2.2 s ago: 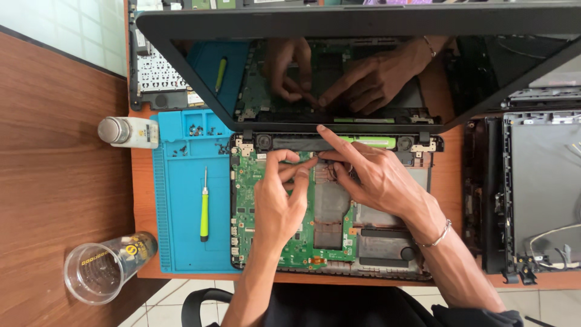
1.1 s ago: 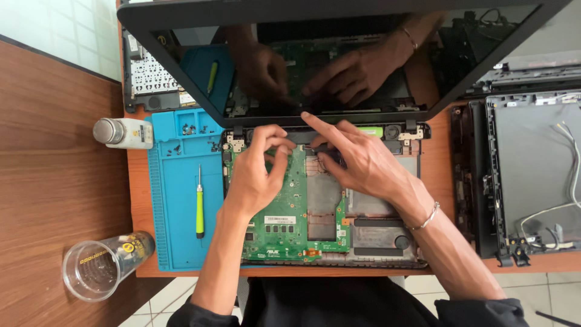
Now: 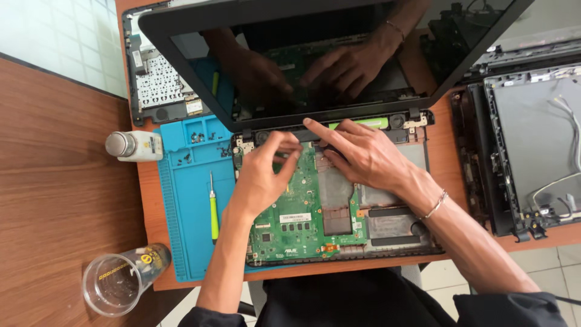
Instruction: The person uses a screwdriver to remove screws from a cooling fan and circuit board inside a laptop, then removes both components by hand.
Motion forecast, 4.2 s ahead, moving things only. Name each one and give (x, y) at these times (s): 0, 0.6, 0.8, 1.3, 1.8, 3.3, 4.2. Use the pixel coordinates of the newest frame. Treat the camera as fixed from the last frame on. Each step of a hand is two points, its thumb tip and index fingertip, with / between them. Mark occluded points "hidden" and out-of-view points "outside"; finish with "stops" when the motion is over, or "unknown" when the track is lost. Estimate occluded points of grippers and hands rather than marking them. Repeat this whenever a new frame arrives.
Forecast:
left hand: (297, 154)/(295, 140) (308, 148)/(305, 135) (308, 148)/(303, 137) (303, 144)/(301, 136) stops

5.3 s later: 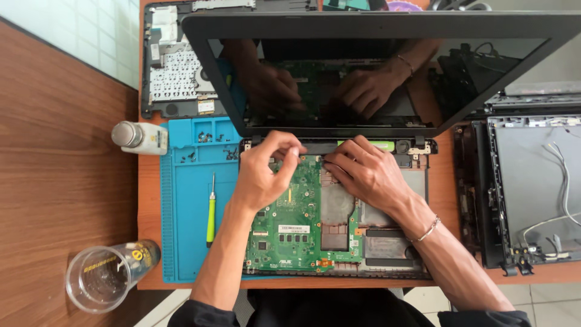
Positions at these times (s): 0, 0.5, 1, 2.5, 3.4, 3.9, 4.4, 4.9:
small L-shaped green circuit board: (355, 249) (355, 249) (355, 249) (355, 249) (355, 249) (355, 249) (348, 265) (353, 264)
left hand: (296, 148)/(298, 144) (267, 137)/(267, 133) (262, 139)/(263, 139) (277, 248)/(279, 242) (305, 252)/(309, 249) stops
right hand: (329, 168)/(333, 162) (329, 162)/(332, 158) (330, 169)/(331, 153) (337, 271)/(339, 255) (329, 269)/(325, 252) (329, 268)/(326, 250) (345, 269)/(347, 247) (349, 267)/(351, 252)

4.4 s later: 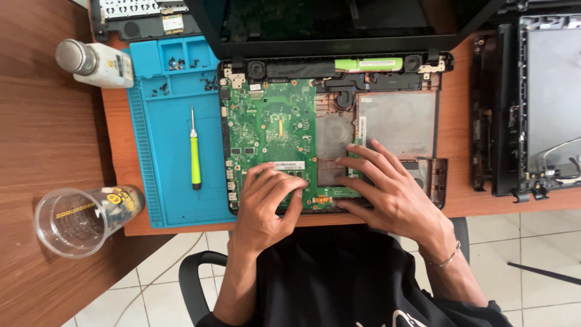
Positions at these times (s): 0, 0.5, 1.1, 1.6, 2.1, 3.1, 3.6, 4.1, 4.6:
small L-shaped green circuit board: (343, 192) (352, 191) (349, 192) (344, 189) (344, 189) (358, 189) (353, 185) (336, 177) (291, 158)
left hand: (297, 189)/(302, 184) (300, 188)/(303, 183) (300, 189)/(303, 183) (300, 188)/(303, 183) (301, 189)/(302, 184) (323, 198)/(320, 172) (311, 195)/(310, 174) (298, 190)/(300, 173) (257, 171)/(256, 160)
right hand: (339, 206)/(342, 182) (344, 204)/(346, 188) (343, 205)/(346, 188) (344, 204)/(346, 187) (344, 203)/(348, 189) (345, 201)/(348, 182) (362, 189)/(366, 142) (347, 170)/(342, 158) (338, 144)/(333, 118)

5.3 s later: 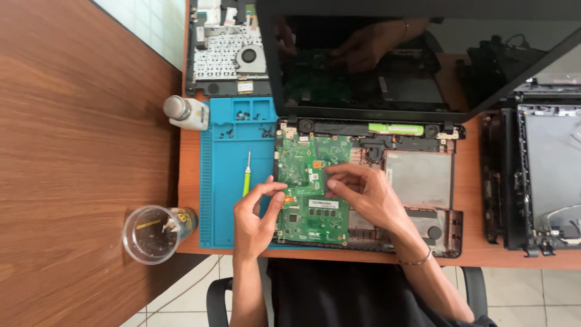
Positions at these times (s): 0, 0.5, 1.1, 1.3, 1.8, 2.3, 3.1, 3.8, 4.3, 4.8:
small L-shaped green circuit board: (314, 183) (258, 156) (219, 62) (228, 53) (239, 55) (240, 62) (238, 57) stops
left hand: (283, 192)/(284, 185) (219, 164)/(220, 159) (177, 53)/(180, 52) (190, 46)/(192, 45) (207, 56)/(208, 57) (207, 62)/(209, 59) (220, 113)/(220, 119) (274, 169)/(274, 162) (287, 176)/(284, 169) (283, 177)/(281, 169)
right hand: (330, 184)/(326, 172) (272, 158)/(271, 146) (224, 98)/(234, 53) (217, 83)/(236, 41) (220, 64)/(241, 31) (230, 81)/(253, 47) (284, 169)/(279, 163) (341, 186)/(344, 148) (342, 190)/(341, 164) (353, 183)/(352, 155)

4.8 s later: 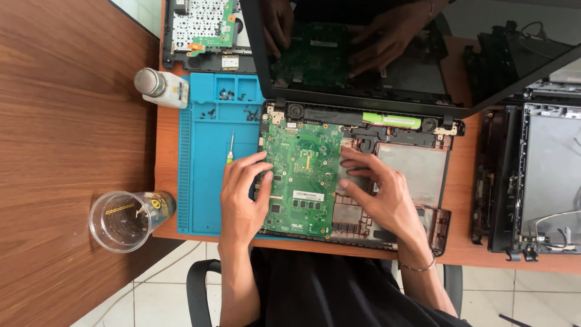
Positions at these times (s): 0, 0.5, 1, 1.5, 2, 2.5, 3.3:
left hand: (270, 174)/(267, 165) (253, 170)/(260, 164) (257, 171)/(259, 165) (288, 150)/(287, 131) (290, 133)/(289, 128) (289, 133)/(287, 129) (267, 125)/(276, 119)

